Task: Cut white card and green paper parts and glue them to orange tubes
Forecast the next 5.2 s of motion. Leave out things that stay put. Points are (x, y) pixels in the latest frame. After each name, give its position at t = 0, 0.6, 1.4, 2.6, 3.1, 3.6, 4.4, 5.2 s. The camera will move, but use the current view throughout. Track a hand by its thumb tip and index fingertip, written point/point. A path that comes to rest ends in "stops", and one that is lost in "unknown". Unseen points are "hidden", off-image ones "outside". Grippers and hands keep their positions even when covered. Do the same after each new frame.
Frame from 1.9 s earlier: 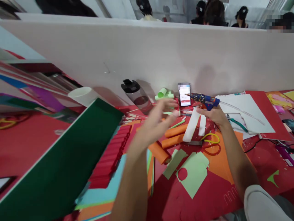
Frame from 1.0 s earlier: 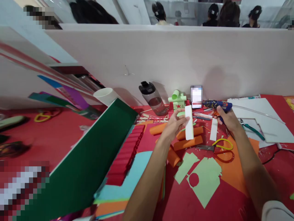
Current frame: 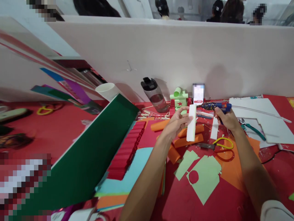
blue hot glue gun: (217, 107) (217, 110) (216, 111) (215, 112) (215, 113) (214, 116) (214, 116) (213, 120)
left hand: (195, 119)/(189, 109) (195, 118)/(190, 110) (194, 118)/(190, 110) (195, 118)/(190, 110) (194, 116)/(189, 109) (193, 116)/(189, 109) (192, 114)/(187, 109) (191, 114)/(185, 108)
right hand: (213, 107)/(217, 117) (214, 109)/(220, 120) (214, 111)/(215, 118) (213, 114)/(219, 122) (212, 116)/(219, 123) (211, 118)/(218, 125) (211, 118)/(213, 118) (211, 124)/(211, 123)

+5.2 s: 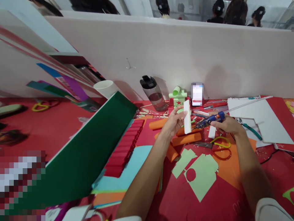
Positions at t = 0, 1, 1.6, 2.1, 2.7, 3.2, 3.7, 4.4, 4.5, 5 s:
blue hot glue gun: (211, 120) (211, 118) (214, 111) (216, 110) (219, 107) (216, 115) (225, 123) (222, 111) (221, 111) (220, 108)
long white card strip: (187, 117) (188, 117) (191, 120) (192, 121) (193, 123) (191, 120) (184, 112) (179, 107) (179, 108) (182, 109)
left hand: (189, 112)/(184, 107) (189, 112)/(184, 107) (193, 116)/(189, 109) (194, 117)/(190, 110) (196, 119)/(192, 111) (194, 116)/(189, 109) (184, 108)/(178, 105) (178, 105)/(172, 100) (179, 105)/(172, 101) (181, 107)/(176, 103)
right hand: (209, 123)/(209, 122) (209, 121)/(207, 119) (212, 114)/(213, 113) (213, 111)/(216, 113) (215, 107)/(220, 114) (213, 119)/(216, 120) (226, 128)/(223, 128) (222, 121)/(221, 116) (220, 122)/(224, 119) (224, 115)/(224, 114)

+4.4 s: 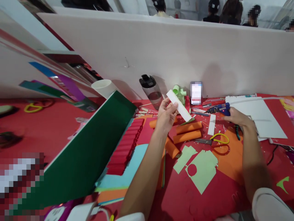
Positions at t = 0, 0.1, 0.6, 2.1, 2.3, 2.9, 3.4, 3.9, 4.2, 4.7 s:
long white card strip: (179, 106) (180, 106) (182, 107) (194, 105) (203, 101) (202, 105) (205, 105) (206, 106) (205, 109) (202, 113)
orange paper tube: (155, 123) (155, 123) (155, 123) (155, 123) (155, 123) (169, 120) (171, 114) (174, 117) (175, 119) (177, 121)
left hand: (179, 103)/(172, 99) (179, 104)/(172, 99) (182, 106)/(176, 102) (180, 104)/(177, 99) (175, 114)/(172, 106) (168, 125)/(170, 118) (174, 118)/(172, 107) (177, 122)/(177, 116) (183, 125)/(179, 120) (185, 128)/(182, 117)
right hand: (220, 118)/(220, 114) (219, 119)/(222, 117) (222, 112)/(222, 112) (204, 106)/(207, 110) (213, 103)/(216, 106) (213, 106)/(215, 107) (214, 105)/(218, 109) (215, 106)/(220, 110) (216, 108)/(220, 110) (213, 111)/(216, 112)

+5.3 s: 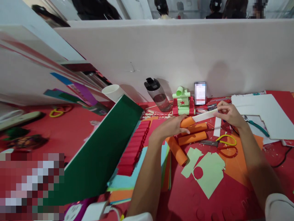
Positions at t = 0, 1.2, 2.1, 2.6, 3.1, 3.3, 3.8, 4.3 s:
orange paper tube: (184, 124) (190, 124) (192, 124) (195, 114) (200, 112) stops
left hand: (191, 131)/(189, 119) (195, 131)/(192, 120) (196, 128)/(193, 122) (187, 122)/(186, 105) (193, 121)/(192, 104) (192, 120)/(191, 106) (189, 117)/(186, 107) (189, 119)/(187, 109)
right hand: (212, 114)/(216, 115) (201, 119)/(201, 119) (199, 120)/(199, 121) (209, 112)/(211, 114) (214, 110)/(214, 109) (214, 110)/(214, 108) (217, 107)/(216, 106) (207, 118)/(207, 106)

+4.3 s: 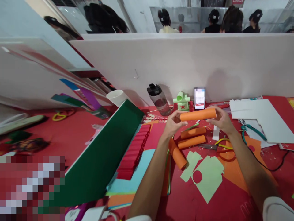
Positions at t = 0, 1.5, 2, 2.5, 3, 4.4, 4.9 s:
orange paper tube: (198, 115) (184, 118) (183, 116) (189, 117) (193, 118) stops
left hand: (189, 123)/(186, 114) (182, 124)/(184, 116) (184, 121)/(183, 113) (190, 122)/(189, 114) stops
right hand: (205, 122)/(206, 111) (213, 116)/(212, 118) (211, 123)/(211, 125) (205, 117)/(209, 118) (202, 117)/(204, 116) (204, 116)/(208, 111) (204, 115)/(204, 116)

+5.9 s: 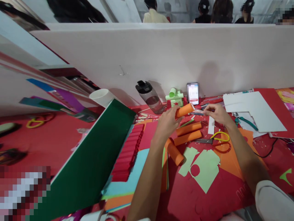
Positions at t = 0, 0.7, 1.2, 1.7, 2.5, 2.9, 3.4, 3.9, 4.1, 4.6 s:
orange paper tube: (181, 112) (182, 114) (182, 114) (183, 114) (182, 114) (183, 114) (184, 114) (187, 117) (189, 113) (196, 114)
left hand: (182, 117)/(181, 110) (180, 119)/(181, 111) (181, 119)/(181, 111) (181, 119)/(181, 112) (182, 119)/(182, 111) (181, 119)/(182, 111) (182, 119)/(183, 112) (188, 122)/(187, 117) (195, 119)/(192, 113) (204, 122)/(199, 114)
right hand: (201, 111)/(204, 114) (205, 116)/(202, 116) (203, 115)/(208, 116) (203, 115)/(204, 114) (211, 105)/(214, 111) (214, 105)/(215, 109) (214, 103)/(219, 108) (223, 109)/(222, 118) (223, 115)/(221, 124) (214, 123)/(212, 130)

